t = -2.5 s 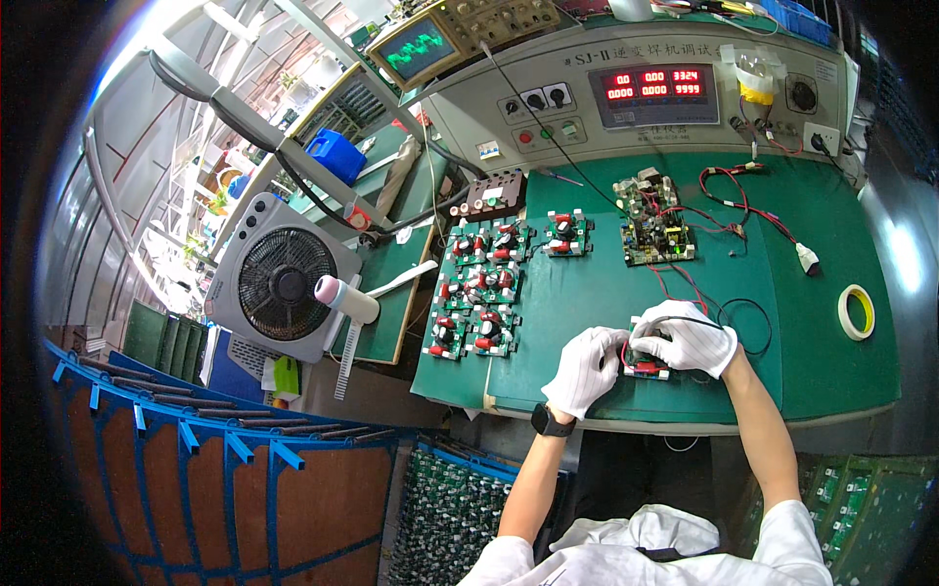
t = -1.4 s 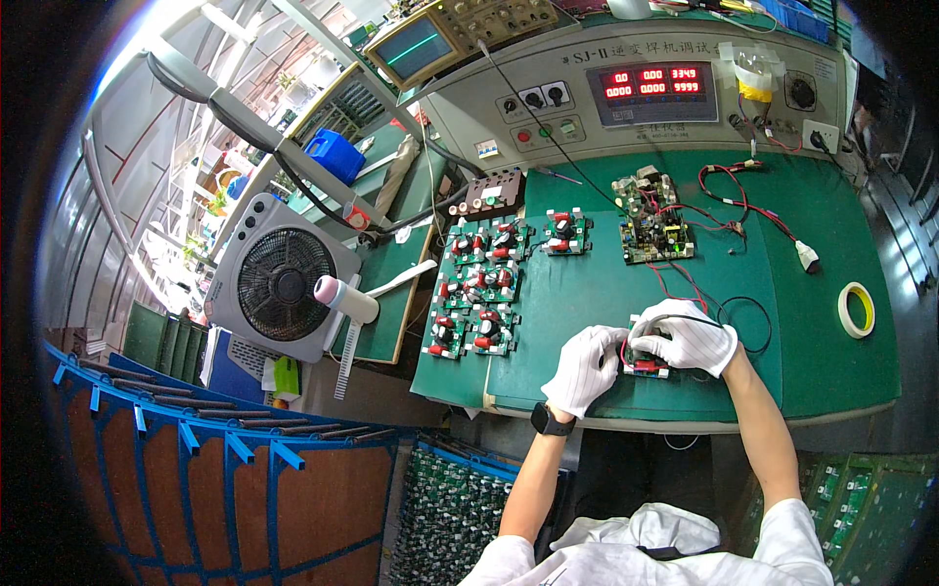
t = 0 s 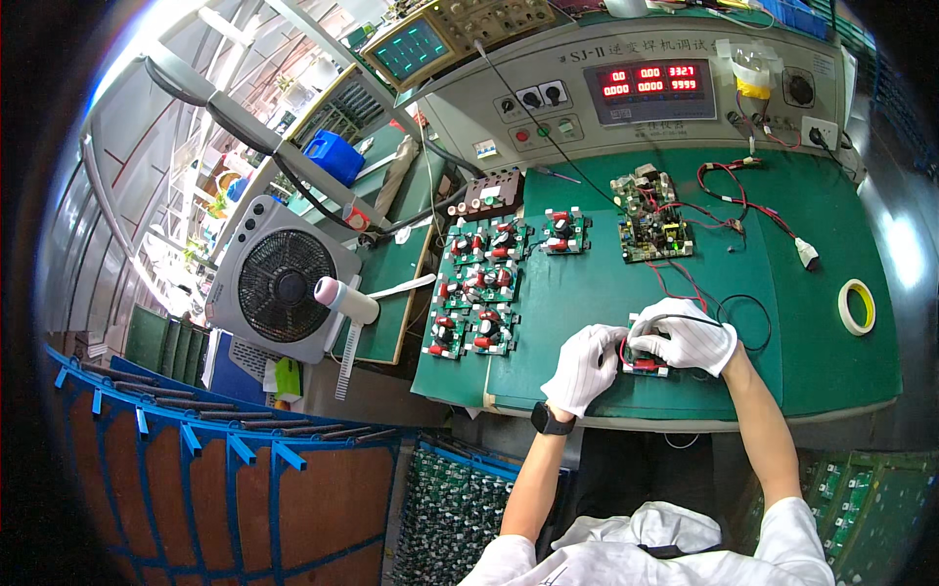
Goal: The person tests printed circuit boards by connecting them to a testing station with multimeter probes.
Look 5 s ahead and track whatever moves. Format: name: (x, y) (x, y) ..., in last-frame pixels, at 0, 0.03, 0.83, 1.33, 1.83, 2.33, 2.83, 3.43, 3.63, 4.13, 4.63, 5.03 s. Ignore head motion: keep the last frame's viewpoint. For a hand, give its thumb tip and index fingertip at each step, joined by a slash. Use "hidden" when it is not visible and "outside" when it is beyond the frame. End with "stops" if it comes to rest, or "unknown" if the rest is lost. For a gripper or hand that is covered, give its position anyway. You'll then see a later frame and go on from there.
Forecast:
gray test probe with black cable: (644, 327) (644, 327) (644, 326) (658, 288) (673, 282) (673, 312) (667, 318) (669, 319) (670, 319) (669, 316) (673, 312) (682, 305)
right hand: (637, 344)/(639, 341) (637, 344)/(640, 341) (636, 346)/(640, 342) (651, 300)/(654, 297) (664, 297)/(666, 291) (663, 319)/(674, 317) (656, 322)/(667, 320) (656, 326)/(667, 321) (656, 325)/(667, 321) (657, 322)/(667, 318) stops

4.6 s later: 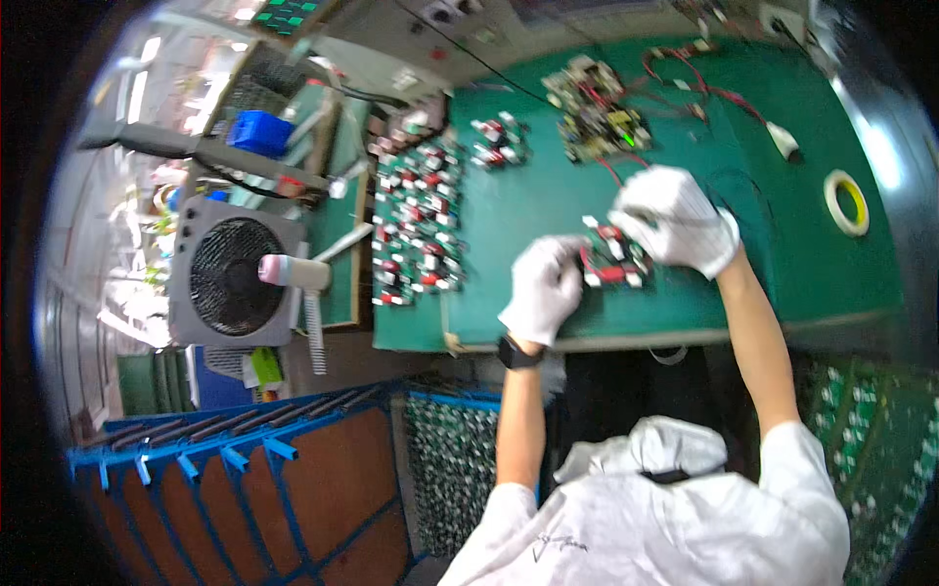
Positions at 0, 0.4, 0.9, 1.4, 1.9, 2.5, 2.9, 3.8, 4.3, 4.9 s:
right hand: (618, 223)/(629, 216) (623, 222)/(626, 217) (614, 230)/(619, 226) (616, 244)/(635, 244) (614, 238)/(632, 238) (622, 244)/(637, 245) (615, 231)/(618, 223) (621, 241)/(631, 241) (616, 232)/(623, 226) (617, 233)/(623, 224)

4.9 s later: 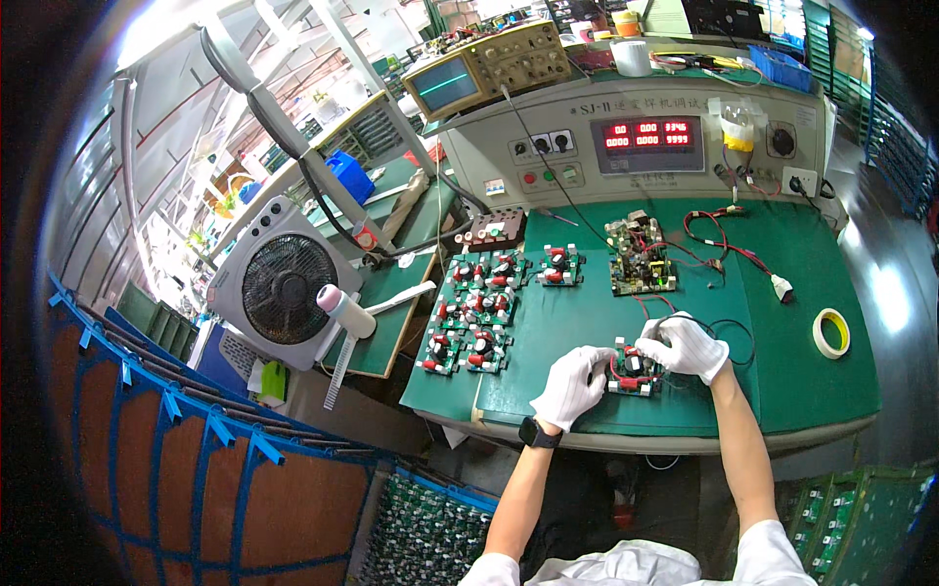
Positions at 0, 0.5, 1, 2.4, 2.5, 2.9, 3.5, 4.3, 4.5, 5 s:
gray test probe with black cable: (654, 330) (652, 330) (651, 330) (652, 331) (652, 335) (669, 308) (724, 312) (768, 292) (775, 309) (762, 326)
red jumper wire: (613, 375) (612, 375) (611, 374) (613, 377) (613, 377) (616, 374) (670, 334) (719, 344) (746, 338) (769, 400)
right hand: (639, 352)/(645, 346) (641, 352)/(644, 348) (642, 352)/(641, 349) (641, 354)/(643, 349) (641, 356)/(645, 351) (678, 292)/(669, 306) (712, 285)/(726, 311) (758, 250)/(759, 279) (733, 283)/(751, 307) (755, 286)/(773, 316)

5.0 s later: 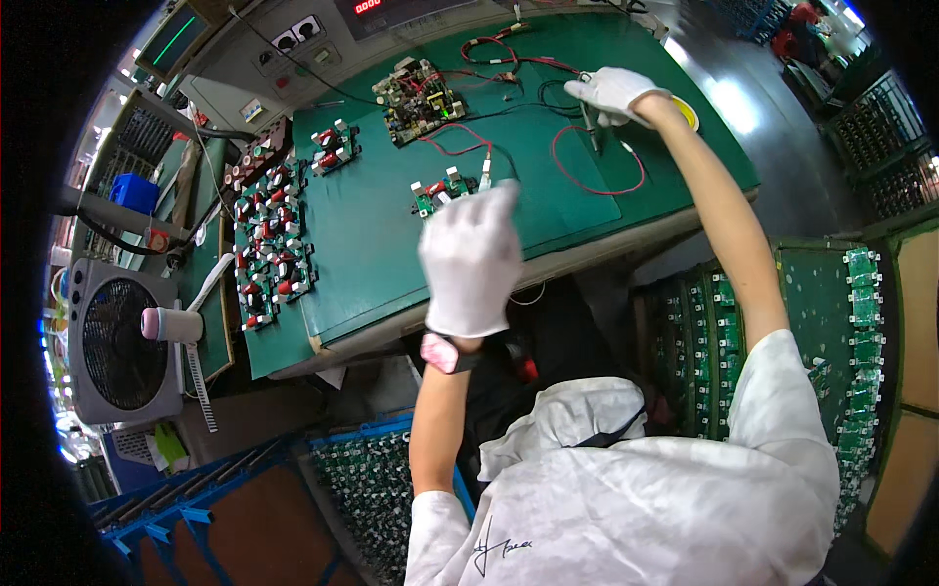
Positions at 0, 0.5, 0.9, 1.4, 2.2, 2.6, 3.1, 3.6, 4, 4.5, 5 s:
green circuit board with red capacitors: (445, 196) (460, 202) (464, 185) (464, 182) (454, 203) (457, 196) (434, 222) (411, 250) (393, 389) (402, 420) (452, 429)
red power lead with white connector: (486, 167) (486, 167) (482, 162) (481, 160) (493, 147) (490, 148) hidden hidden hidden (490, 188) (491, 178)
left hand: (500, 212)/(513, 182) (464, 181)/(462, 175) (489, 184)/(475, 184) (490, 185)/(480, 185) (432, 193)/(423, 180) (461, 191)/(437, 202) (472, 177)/(455, 172) (411, 256)/(405, 266) (381, 397)/(395, 377) (388, 432)/(392, 409) (443, 442)/(440, 426)
right hand: (568, 84)/(601, 111) (502, 159)/(524, 168) (485, 172)/(500, 186) (484, 170)/(492, 179) (503, 135)/(492, 164) (510, 139)/(497, 158) (527, 123)/(514, 127) (528, 98)/(519, 110) (506, 130)/(500, 146) (493, 171)/(498, 192) (441, 452)/(389, 418)

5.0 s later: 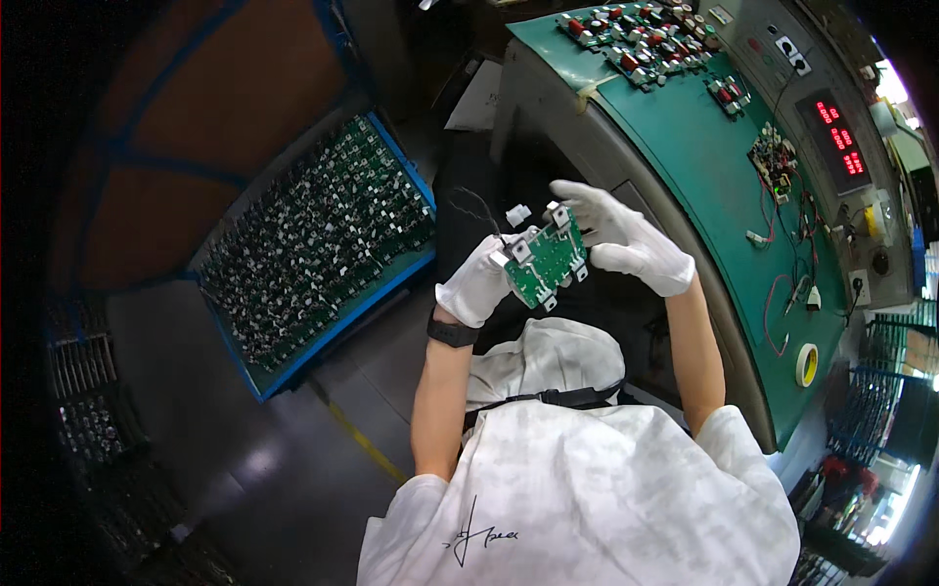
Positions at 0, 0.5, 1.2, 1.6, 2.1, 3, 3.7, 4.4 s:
green circuit board with red capacitors: (544, 259) (589, 242) (531, 239) (472, 286) (400, 300) (381, 355) (211, 337) (223, 308)
left hand: (524, 254)/(538, 245) (564, 222)/(546, 230) (514, 231)/(501, 232) (431, 290)/(434, 274) (434, 312)/(372, 329) (377, 350)/(359, 358) (219, 320)/(208, 339) (228, 296)/(212, 313)
right hand: (589, 255)/(558, 187) (633, 247)/(596, 217) (544, 248)/(525, 228) (483, 279)/(462, 264) (420, 305)/(408, 281) (418, 339)/(377, 306) (446, 194)/(446, 178) (450, 186)/(453, 180)

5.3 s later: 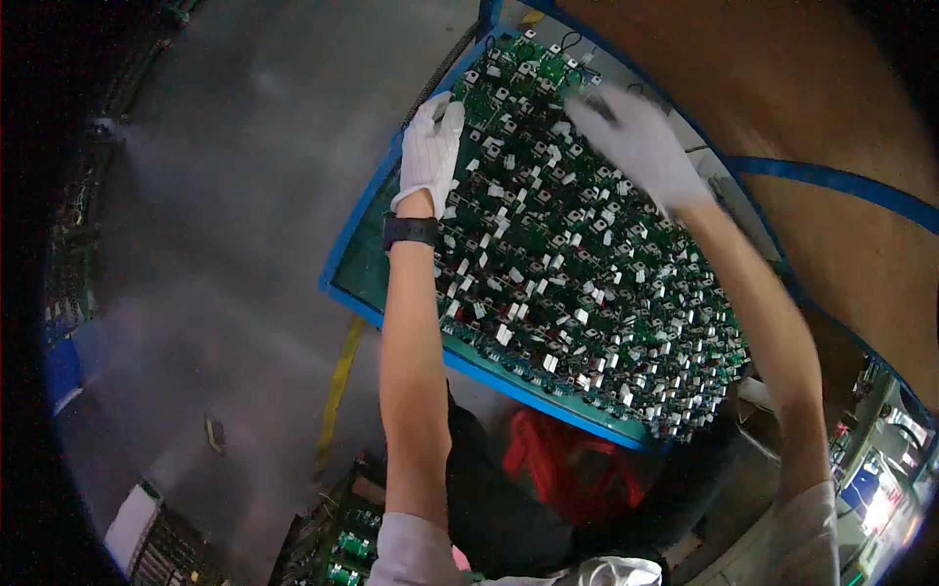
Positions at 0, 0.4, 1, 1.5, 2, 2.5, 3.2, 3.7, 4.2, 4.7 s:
green circuit board with red capacitors: (452, 111) (479, 104) (476, 114) (469, 111) hidden hidden hidden hidden hidden hidden
green circuit board with red capacitors: hidden hidden hidden hidden hidden hidden hidden hidden (824, 509) (810, 523)
left hand: (457, 107)/(446, 101) (473, 105)/(470, 105) (466, 108)/(472, 104) (466, 107)/(465, 107) (559, 294)/(569, 262) (583, 428)/(576, 412) (535, 395)/(528, 389) (521, 400)/(515, 389) (531, 398)/(525, 388) (550, 411)/(542, 399)
right hand: (574, 112)/(579, 100) (502, 31)/(528, 21) (475, 36)/(499, 34) (529, 57)/(547, 52) (677, 408)/(677, 392) (714, 561)/(718, 550) (813, 536)/(820, 529) (834, 499)/(836, 493) (833, 496)/(839, 488) (841, 532)/(842, 521)

